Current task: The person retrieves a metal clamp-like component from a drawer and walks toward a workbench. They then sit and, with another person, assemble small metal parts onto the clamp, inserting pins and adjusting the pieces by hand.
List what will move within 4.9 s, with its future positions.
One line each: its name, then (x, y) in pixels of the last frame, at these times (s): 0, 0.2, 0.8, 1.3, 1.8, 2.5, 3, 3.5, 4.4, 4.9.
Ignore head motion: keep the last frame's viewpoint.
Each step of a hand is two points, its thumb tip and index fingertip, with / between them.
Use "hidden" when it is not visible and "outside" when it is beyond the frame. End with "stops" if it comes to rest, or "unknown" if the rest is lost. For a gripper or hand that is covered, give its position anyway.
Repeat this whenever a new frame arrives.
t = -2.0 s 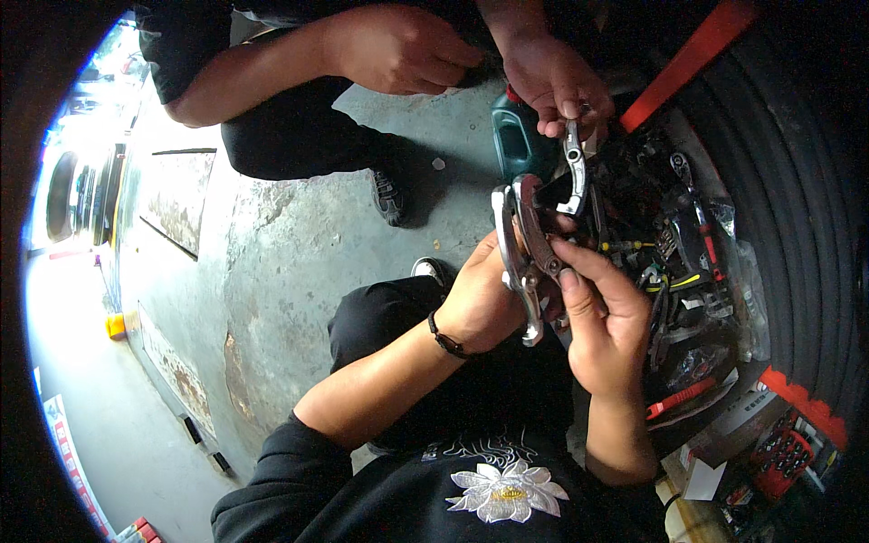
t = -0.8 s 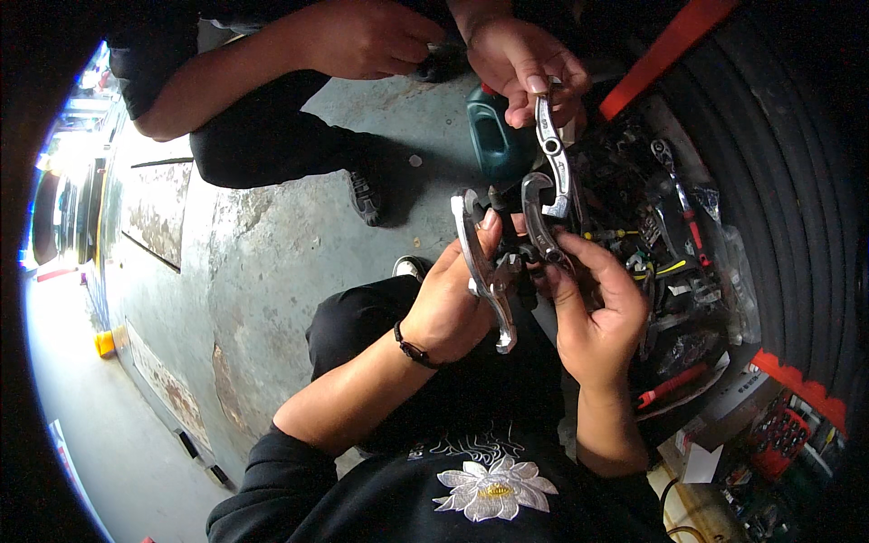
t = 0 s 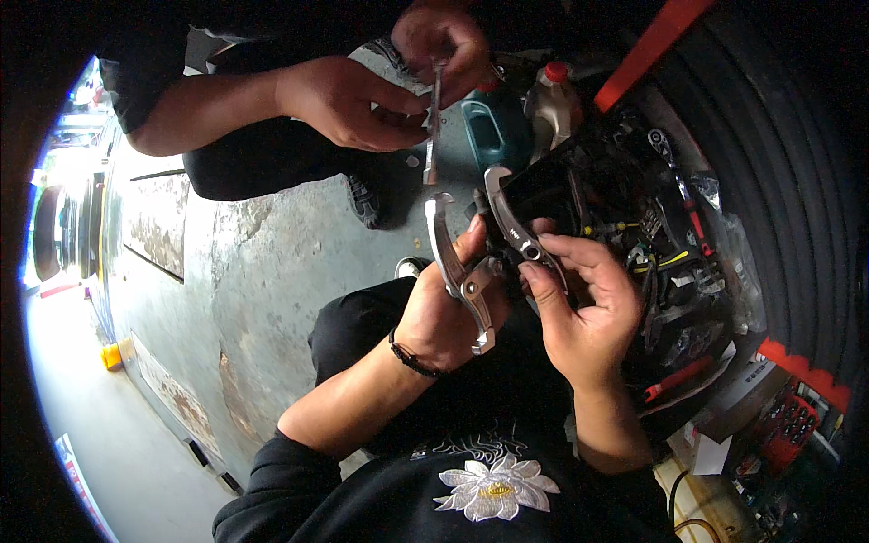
gear puller with black screw and silver jaw: (481, 274) (479, 276) (459, 280) (470, 282) (476, 277) (530, 261) (576, 251) (587, 260) (534, 250) (517, 249)
curved silver puller jaw: (525, 244) (514, 240) (589, 248) (580, 259) (579, 260) (560, 267) hidden hidden (621, 226) (634, 231)
left hand: (470, 217)/(525, 215) (467, 216)/(508, 199) (430, 222)/(486, 233) (443, 225)/(492, 221) (457, 223)/(502, 223) (520, 218)/(526, 220) (529, 239)/(553, 232) (550, 264)/(578, 251) (522, 251)/(529, 243) (473, 235)/(516, 227)
right hand: (530, 268)/(543, 243) (529, 268)/(537, 249) (597, 281)/(594, 244) (563, 286)/(576, 256) (566, 279)/(577, 245) (519, 309)/(547, 244) (613, 263)/(588, 238) (616, 262)/(590, 253) (622, 239)/(623, 215) (626, 250)/(633, 219)

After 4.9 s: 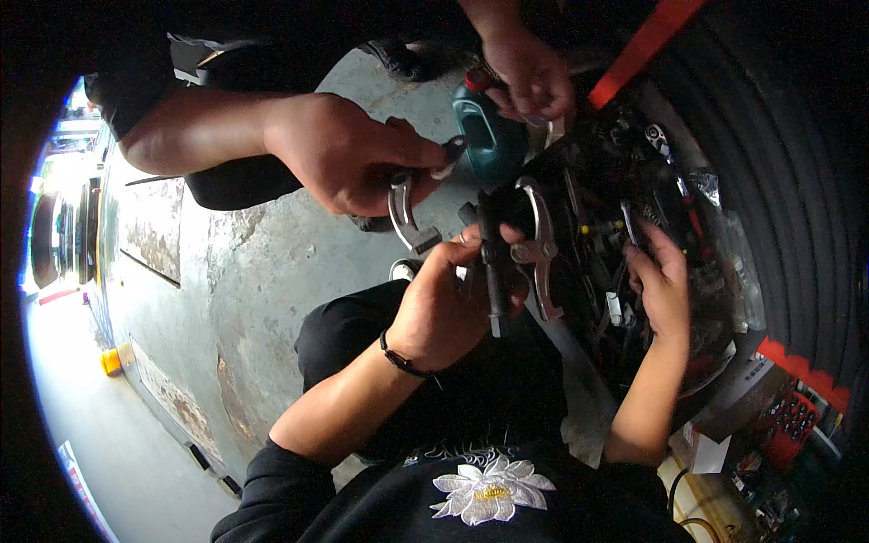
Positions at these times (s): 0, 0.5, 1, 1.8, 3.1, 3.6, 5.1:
gear puller with black screw and silver jaw: (509, 254) (517, 253) (526, 253) (511, 273) (514, 295) (515, 307) (528, 293)
curved silver puller jaw: (631, 231) (586, 234) (598, 242) (574, 259) (616, 283) (605, 275) (593, 295)
left hand: (464, 240)/(508, 230) (480, 240)/(518, 228) (477, 236)/(520, 232) (475, 239)/(504, 262) (550, 341)/(523, 261) (534, 353)/(499, 294) (532, 311)/(518, 238)
right hand: (623, 251)/(630, 218) (556, 251)/(529, 240) (556, 255)/(565, 211) (536, 278)/(529, 246) (548, 339)/(557, 288) (560, 327)/(545, 298) (549, 304)/(555, 295)

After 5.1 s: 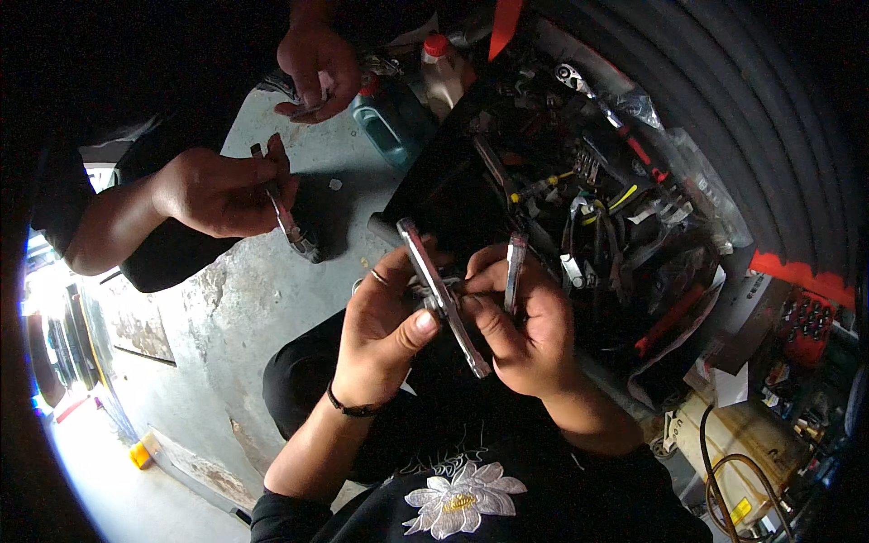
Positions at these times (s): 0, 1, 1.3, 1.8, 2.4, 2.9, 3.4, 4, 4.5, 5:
gear puller with black screw and silver jaw: (439, 295) (390, 304) (388, 303) (418, 294) (414, 292) (412, 299) (406, 299) (401, 296) (413, 289) (475, 276)
small silver nut: hidden hidden hidden (484, 244) (419, 280) (415, 286) (408, 289) (414, 286) hidden hidden
left hand: (440, 315)/(422, 236) (324, 277)/(392, 239) (330, 274)/(394, 229) (361, 271)/(408, 220) (365, 272)/(412, 215) (361, 265)/(413, 212) (353, 275)/(402, 211) (352, 273)/(404, 208) (381, 277)/(394, 208) (441, 256)/(443, 242)
right hand: (463, 300)/(469, 288) (568, 121)/(561, 117) (567, 118)/(558, 111) (488, 246)/(487, 221) (412, 296)/(421, 266) (416, 304)/(420, 277) (392, 311)/(409, 277) (404, 305)/(410, 245) (418, 289)/(424, 267) (485, 309)/(479, 298)

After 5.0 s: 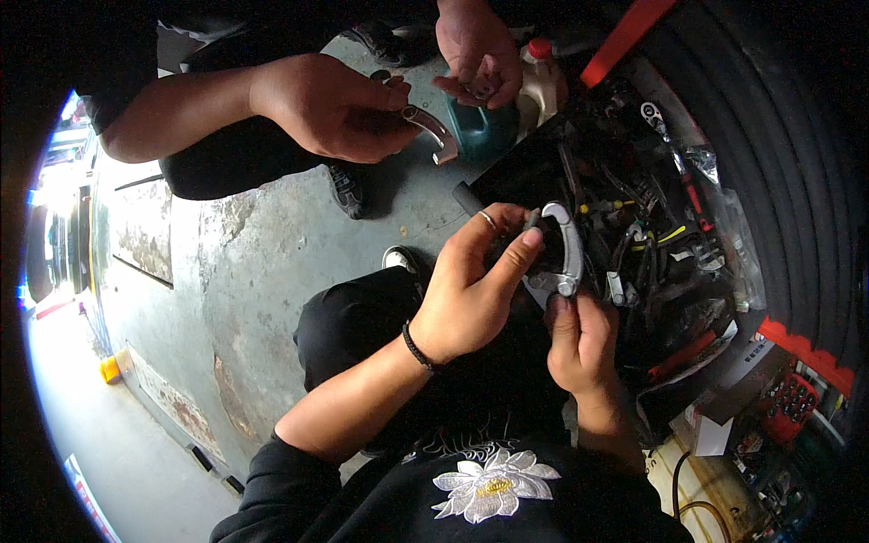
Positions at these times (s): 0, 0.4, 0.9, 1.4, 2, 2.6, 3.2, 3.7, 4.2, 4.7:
gear puller with black screw and silver jaw: (554, 265) (559, 256) (551, 263) (549, 261) (565, 253) (584, 262) (548, 267) (536, 264) (515, 329) (465, 288)
curved silver puller jaw: (417, 117) (417, 117) (417, 117) (417, 117) (417, 117) (417, 117) (417, 117) (417, 117) (417, 117) (419, 155)
left hand: (539, 237)/(535, 225) (532, 225)/(528, 222) (532, 232)/(530, 230) (537, 243)/(534, 234) (546, 241)/(544, 226) (542, 226)/(574, 224) (544, 237)/(563, 246) (529, 253)/(541, 238) (488, 293)/(517, 284) (426, 261)/(470, 262)
right hand: (550, 299)/(545, 288) (564, 267)/(550, 264) (564, 275)/(550, 285) (559, 269)/(543, 280) (582, 266)/(567, 278) (618, 254)/(593, 279) (580, 258)/(558, 275) (596, 268)/(579, 236) (559, 315)/(561, 300) (439, 161)/(442, 173)

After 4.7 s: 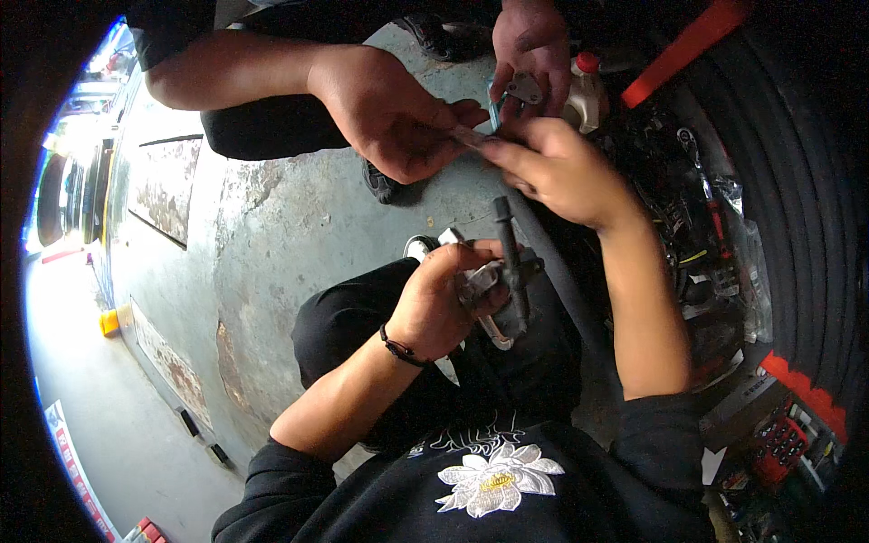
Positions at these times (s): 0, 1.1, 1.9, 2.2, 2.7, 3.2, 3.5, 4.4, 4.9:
gear puller with black screw and silver jaw: (500, 277) (517, 255) (521, 254) (519, 255) (520, 249) (537, 248) (539, 249) (536, 241) (540, 247)
curved silver puller jaw: (478, 140) (544, 230) (561, 229) (559, 225) (546, 215) (563, 232) (564, 229) (566, 217) (580, 233)
small metal link plate with bolt: hidden hidden hidden hidden hidden hidden hidden (637, 244) (610, 237)
left hand: (466, 245)/(507, 253) (552, 243)/(556, 226) (550, 234)/(566, 221) (543, 228)/(559, 222) (538, 216)/(565, 200) (552, 240)/(585, 212) (556, 232)/(585, 197) (557, 221)/(574, 189) (574, 244)/(585, 205)
right hand: (493, 150)/(493, 162) (563, 268)/(574, 248) (603, 259)/(600, 244) (612, 250)/(606, 235) (548, 280)/(571, 243) (540, 272)/(551, 238) (547, 273)/(556, 235) (633, 247)/(638, 218) (611, 251)/(617, 217)

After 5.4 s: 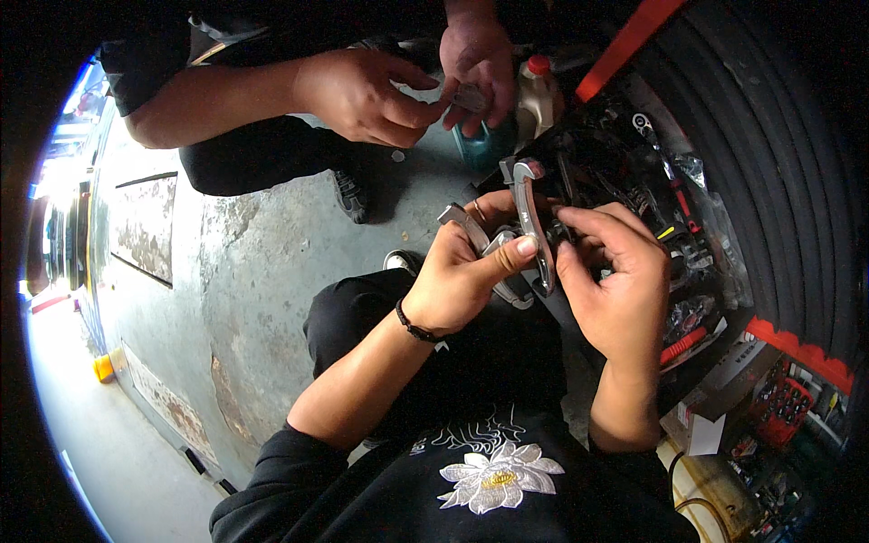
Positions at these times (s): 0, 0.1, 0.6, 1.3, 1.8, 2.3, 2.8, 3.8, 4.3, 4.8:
gear puller with black screw and silver jaw: (498, 247) (496, 246) (503, 251) (516, 247) (508, 253) (506, 257) (505, 259) (533, 300) (532, 312) (541, 332)
curved silver puller jaw: (534, 228) (531, 225) (538, 228) (554, 235) (548, 240) (541, 238) (543, 237) (560, 306) (568, 303) (564, 278)
small metal link plate with bolt: (558, 233) (558, 232) (561, 233) hidden hidden hidden hidden (584, 284) (570, 286) hidden
left hand: (529, 241)/(537, 201) (529, 240)/(537, 199) (541, 241)/(540, 203) (551, 255)/(533, 212) (544, 261)/(526, 204) (545, 261)/(528, 202) (546, 256)/(535, 208) (516, 292)/(523, 257) (538, 316)/(541, 287) (532, 293)/(532, 274)
right hand: (566, 244)/(565, 214) (566, 245)/(565, 213) (574, 243)/(572, 218) (558, 262)/(568, 226) (558, 264)/(563, 228) (563, 269)/(563, 227) (563, 267)/(561, 228) (585, 304)/(582, 267) (574, 307)/(581, 279) (564, 282)/(564, 251)

